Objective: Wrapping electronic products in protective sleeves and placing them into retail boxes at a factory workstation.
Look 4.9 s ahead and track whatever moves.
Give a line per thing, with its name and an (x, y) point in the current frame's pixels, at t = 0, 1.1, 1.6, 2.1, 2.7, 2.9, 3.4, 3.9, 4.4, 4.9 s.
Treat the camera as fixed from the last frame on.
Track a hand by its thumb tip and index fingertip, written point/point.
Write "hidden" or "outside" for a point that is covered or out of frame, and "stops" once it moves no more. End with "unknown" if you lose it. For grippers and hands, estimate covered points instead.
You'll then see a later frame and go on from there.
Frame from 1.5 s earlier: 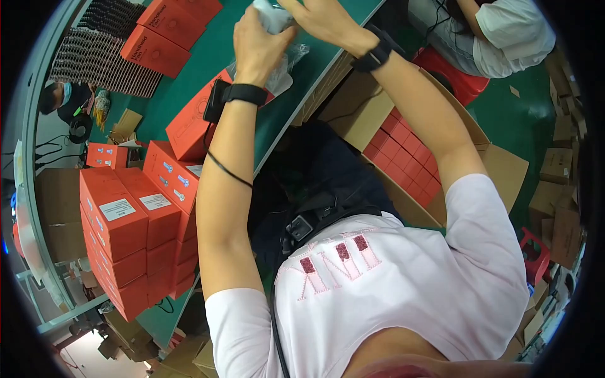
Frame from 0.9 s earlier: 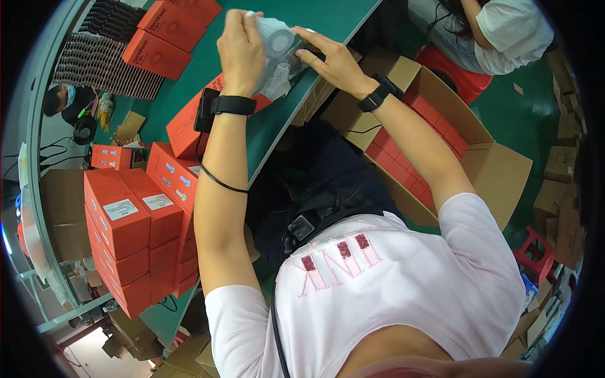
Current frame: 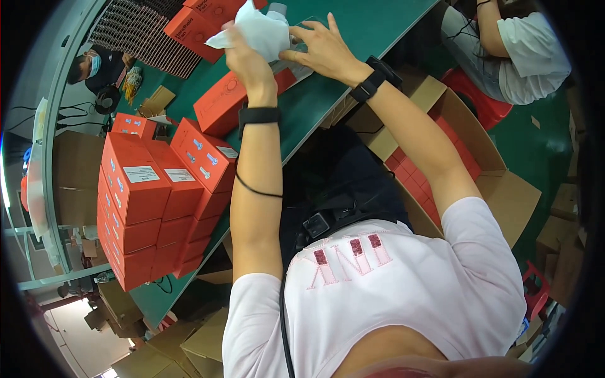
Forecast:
grey handheld fan: (271, 26) (324, 120) (321, 133) (310, 131) (317, 131) (319, 130) (357, 114) (327, 90) (319, 106) (377, 182)
white protective sleeve: (257, 32) (264, 108) (259, 102) (268, 101) (269, 106) (270, 108) (274, 72) (313, 82) (318, 106) (386, 187)
left hand: (232, 29)/(243, 20) (221, 105)/(238, 84) (219, 112)/(253, 84) (241, 103)/(272, 86) (230, 104)/(263, 80) (228, 102)/(262, 79) (336, 105)/(309, 86) (330, 87)/(344, 76) (288, 78)/(313, 78) (357, 187)/(372, 170)
right hand: (282, 59)/(286, 32) (348, 149)/(329, 123) (335, 156)/(321, 148) (326, 143)/(324, 135) (333, 147)/(319, 147) (333, 147)/(318, 145) (340, 123)/(372, 54) (351, 113)/(352, 69) (388, 103)/(369, 100) (383, 151)/(360, 158)

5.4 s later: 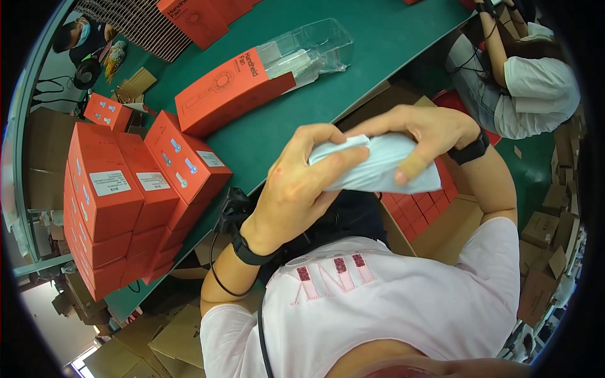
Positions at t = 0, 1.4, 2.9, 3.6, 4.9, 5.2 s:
orange handheld fan box: (227, 93) (218, 91) (276, 88) (251, 99) (256, 96) (252, 102)
grey handheld fan: (373, 164) (306, 63) (239, 8) (193, 31) (211, 55) hidden
white protective sleeve: (376, 164) (306, 63) (239, 8) (193, 31) (211, 55) hidden
clear plastic tray with accessory bag: (306, 52) (307, 60) (244, 4) (197, 22) (213, 44) (220, 47)
left hand: (337, 177)/(364, 148) (296, 80)/(275, 50) (275, 31)/(180, 4) (225, 46)/(174, 20) (191, 58)/(178, 31) (209, 69)/(199, 39)
right hand: (393, 189)/(345, 139) (285, 29)/(293, 26) outside (265, 69)/(271, 43) (275, 60)/(273, 40) (274, 73)/(267, 46)

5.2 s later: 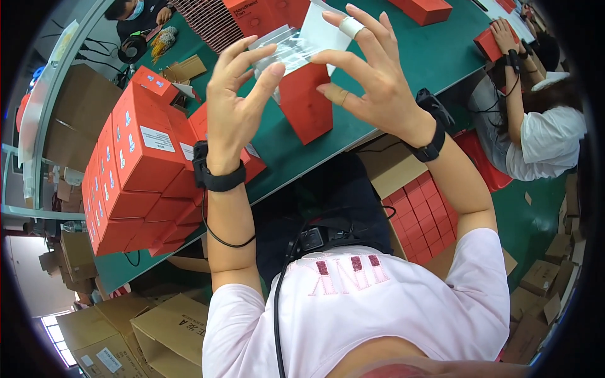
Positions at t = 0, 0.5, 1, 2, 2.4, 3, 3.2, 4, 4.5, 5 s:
orange handheld fan box: (306, 102) (306, 100) (305, 105) (299, 100) (298, 101) (312, 95) (315, 98) outside hidden hidden
clear plastic tray with accessory bag: (286, 52) (294, 74) hidden hidden hidden hidden hidden hidden hidden hidden
orange handheld fan box: (200, 123) (200, 123) (200, 123) (200, 123) (200, 123) (200, 123) (200, 123) (200, 123) (200, 123) (267, 150)
left hand: (278, 66)/(271, 41) (279, 74)/(276, 52) (309, 108)/(300, 77) (342, 123)/(281, 80) (341, 121)/(283, 84) (339, 120)/(292, 77) (343, 145)/(280, 95) (367, 203)/(354, 168) (318, 203)/(306, 168) (229, 182)/(274, 168)
right hand: (327, 83)/(328, 60) (338, 75)/(335, 59) (323, 66)/(339, 3) (310, 96)/(284, 80) (314, 106)/(283, 86) (321, 126)/(313, 56) (325, 110)/(331, 53) outside (204, 118)/(210, 87) (303, 108)/(298, 87)

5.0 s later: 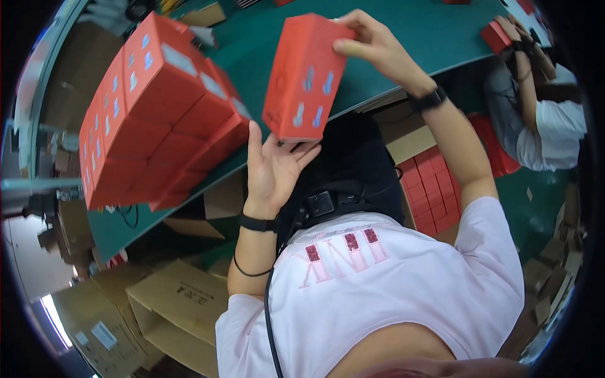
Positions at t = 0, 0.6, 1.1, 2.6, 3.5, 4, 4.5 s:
orange handheld fan box: (305, 77) (367, 51) (311, 35) (374, 78) (365, 110) (362, 113) (379, 128)
left hand: (250, 121)/(297, 113) (288, 75)/(306, 59) (322, 53)/(234, 15) (381, 98)/(387, 53) (359, 144)/(388, 92) (355, 141)/(381, 89) (369, 174)/(376, 92)
right hand: (336, 51)/(330, 32) (406, 100)/(434, 33) (389, 59)/(400, 12) (389, 81)/(381, 69) (377, 116)/(367, 107) (386, 112)/(372, 105) (390, 161)/(391, 122)

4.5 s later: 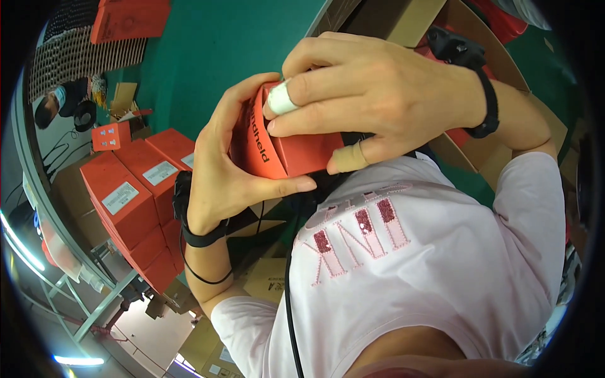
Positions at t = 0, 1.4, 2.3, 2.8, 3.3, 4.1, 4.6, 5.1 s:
orange handheld fan box: (284, 137) (338, 205) (242, 64) (236, 67) (233, 65) (185, 105) (194, 96) (163, 152)
grey handheld fan: hidden hidden hidden hidden hidden (265, 4) outside (140, 43)
white protective sleeve: hidden hidden hidden hidden hidden (265, 4) outside (139, 41)
clear plastic tray with accessory bag: hidden hidden hidden (257, 41) (245, 40) (240, 10) stops
left hand: (314, 181)/(268, 75) (336, 241)/(347, 165) (281, 79)/(232, 23) (272, 85)/(227, 31) (268, 80)/(219, 32) (270, 43)/(204, 4) (277, 20)/outside (111, 48)/(97, 59)
right hand: (337, 145)/(287, 126) (375, 209)/(366, 196) (311, 54)/(289, 56) (273, 67)/(251, 38) (264, 32)/(259, 28) outside outside outside

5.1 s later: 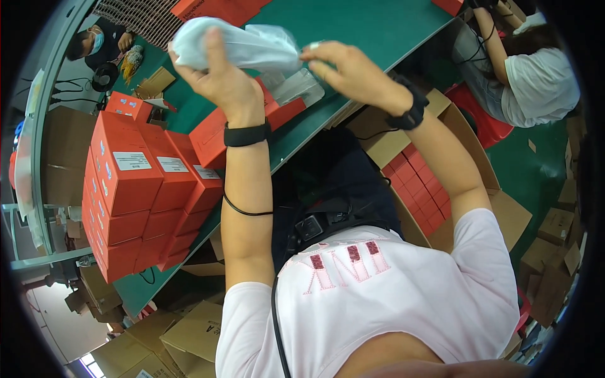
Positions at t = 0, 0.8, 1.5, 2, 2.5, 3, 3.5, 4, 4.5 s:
grey handheld fan: (236, 47) (257, 105) (311, 132) (313, 134) (313, 133) (324, 118) (309, 90) (319, 103) (308, 63)
white protective sleeve: (236, 45) (248, 99) (274, 103) (256, 100) (251, 100) (259, 88) (305, 87) (317, 103) (308, 63)
left hand: (215, 33)/(188, 31) (185, 85)/(219, 60) (237, 87)/(257, 70) (214, 87)/(238, 66) (210, 86)/(234, 64) (275, 81)/(265, 68) (334, 95)/(336, 72) (316, 98)/(319, 80) (290, 57)/(306, 44)
right hand: (313, 60)/(303, 50) (296, 147)/(283, 113) (333, 142)/(311, 126) (333, 153)/(311, 128) (335, 154)/(312, 126) (329, 141)/(330, 96) (338, 130)/(378, 64) (342, 137)/(360, 86) (402, 172)/(460, 91)

